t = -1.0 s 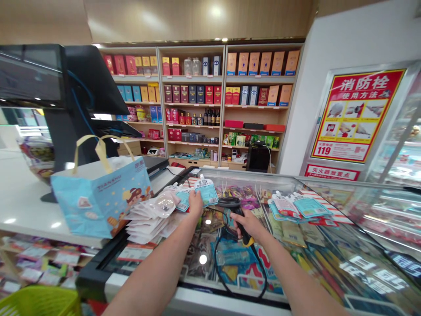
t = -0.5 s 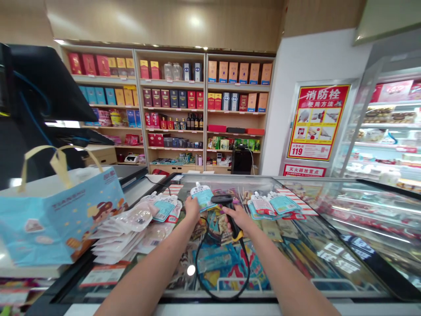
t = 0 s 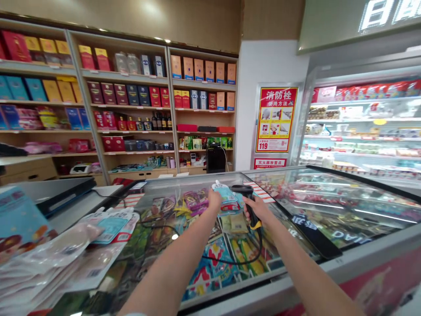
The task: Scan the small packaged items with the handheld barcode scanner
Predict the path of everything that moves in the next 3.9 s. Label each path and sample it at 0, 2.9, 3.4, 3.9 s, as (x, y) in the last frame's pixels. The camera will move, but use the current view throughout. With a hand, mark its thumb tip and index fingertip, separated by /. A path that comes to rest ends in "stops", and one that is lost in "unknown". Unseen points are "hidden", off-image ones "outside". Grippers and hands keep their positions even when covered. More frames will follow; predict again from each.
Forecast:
black and yellow handheld barcode scanner: (247, 199) (176, 222) (174, 226) (179, 219)
light blue spouted pouch: (111, 227) (145, 207) (144, 208) hidden
left hand: (218, 193)/(219, 189) (139, 208)/(141, 208) (139, 211)/(141, 209) unknown
right hand: (240, 197)/(245, 204) (166, 227)/(175, 228) (167, 230)/(174, 237) (172, 223)/(179, 226)

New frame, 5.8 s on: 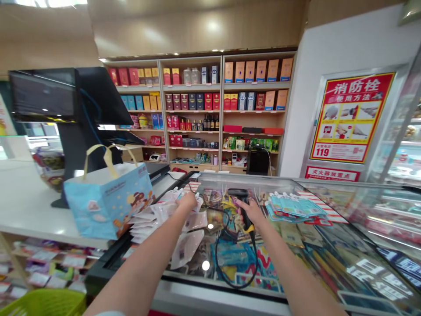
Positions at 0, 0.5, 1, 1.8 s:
black and yellow handheld barcode scanner: (241, 202) (232, 208) (231, 206) (229, 211)
right hand: (235, 201)/(240, 207) (225, 208)/(230, 215) (225, 207)/(230, 212) (223, 212)/(228, 221)

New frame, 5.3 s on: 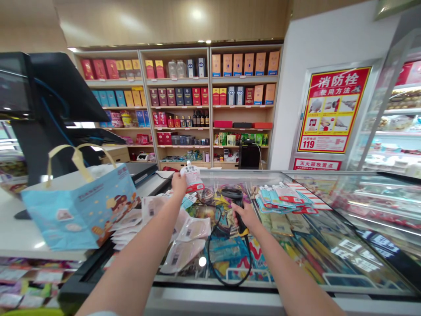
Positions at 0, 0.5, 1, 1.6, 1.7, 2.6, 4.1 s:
black and yellow handheld barcode scanner: (236, 202) (234, 206) (232, 208) (269, 195) (282, 194) (279, 195) (240, 202)
white and red spouted pouch: (192, 177) (205, 190) (204, 191) (249, 182) (256, 180) hidden (279, 192)
left hand: (184, 176)/(185, 176) (198, 187)/(198, 187) (198, 186)/(197, 188) unknown
right hand: (229, 204)/(234, 210) (227, 210)/(233, 212) (227, 211)/(232, 219) (262, 194)/(267, 202) (273, 193)/(279, 202) (271, 195)/(276, 203) (233, 203)/(239, 207)

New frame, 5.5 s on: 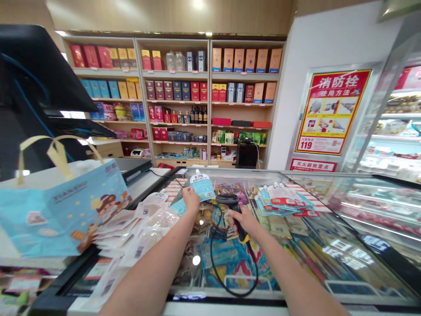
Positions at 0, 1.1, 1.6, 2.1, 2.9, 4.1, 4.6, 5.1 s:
black and yellow handheld barcode scanner: (234, 209) (327, 200) (296, 201) (232, 198) (220, 205) (232, 199) (301, 193) (319, 200)
light blue spouted pouch: (202, 187) (288, 190) hidden hidden hidden hidden hidden hidden
light blue spouted pouch: (178, 207) (178, 207) (178, 207) (187, 205) (193, 188) hidden hidden (281, 188)
left hand: (191, 189)/(192, 188) (278, 186)/(272, 174) (244, 183)/(242, 173) (186, 205)/(183, 198) (185, 185)/(186, 186) unknown
right hand: (227, 211)/(231, 218) (316, 195)/(320, 204) (288, 199)/(292, 207) (224, 198)/(230, 202) (215, 208)/(219, 214) (226, 200)/(231, 207) (292, 190)/(296, 198) (311, 196)/(311, 205)

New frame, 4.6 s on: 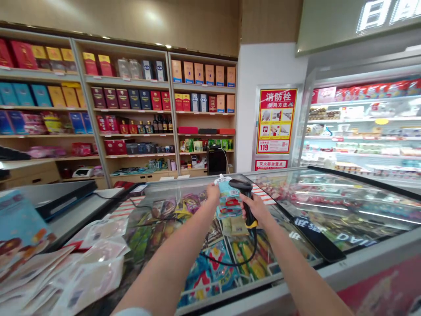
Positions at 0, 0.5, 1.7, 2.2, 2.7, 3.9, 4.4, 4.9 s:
black and yellow handheld barcode scanner: (245, 195) (259, 198) (174, 219) (174, 221) (172, 222) (164, 230) (178, 218) (239, 196)
white and red spouted pouch: hidden hidden hidden (91, 245) (109, 217) (127, 213) (145, 209) (196, 198)
right hand: (237, 194)/(242, 200) (251, 197)/(254, 204) (164, 223)/(174, 228) (164, 226)/(173, 228) (163, 226)/(172, 229) (156, 237)/(165, 242) (170, 221)/(179, 226) (232, 196)/(237, 201)

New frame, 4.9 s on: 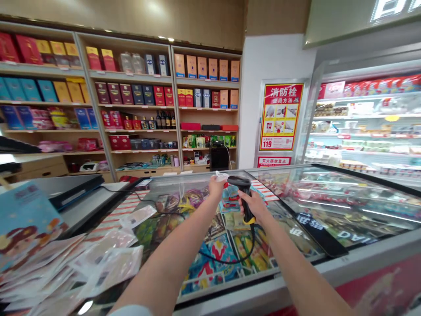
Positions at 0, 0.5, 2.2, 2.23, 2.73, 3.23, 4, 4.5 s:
black and yellow handheld barcode scanner: (243, 191) (264, 191) (191, 212) (191, 212) (187, 216) (188, 217) (198, 208) (270, 206)
white and red spouted pouch: (199, 192) (241, 183) (240, 188) stops
small flat white packet: hidden hidden (148, 225) (149, 224) (161, 202) (167, 203) (185, 204) (255, 210)
right hand: (236, 191)/(240, 196) (257, 190)/(260, 198) (184, 218)/(191, 217) (184, 218)/(190, 217) (180, 221)/(188, 224) (181, 221)/(189, 225) (190, 211)/(198, 215) (260, 206)/(264, 212)

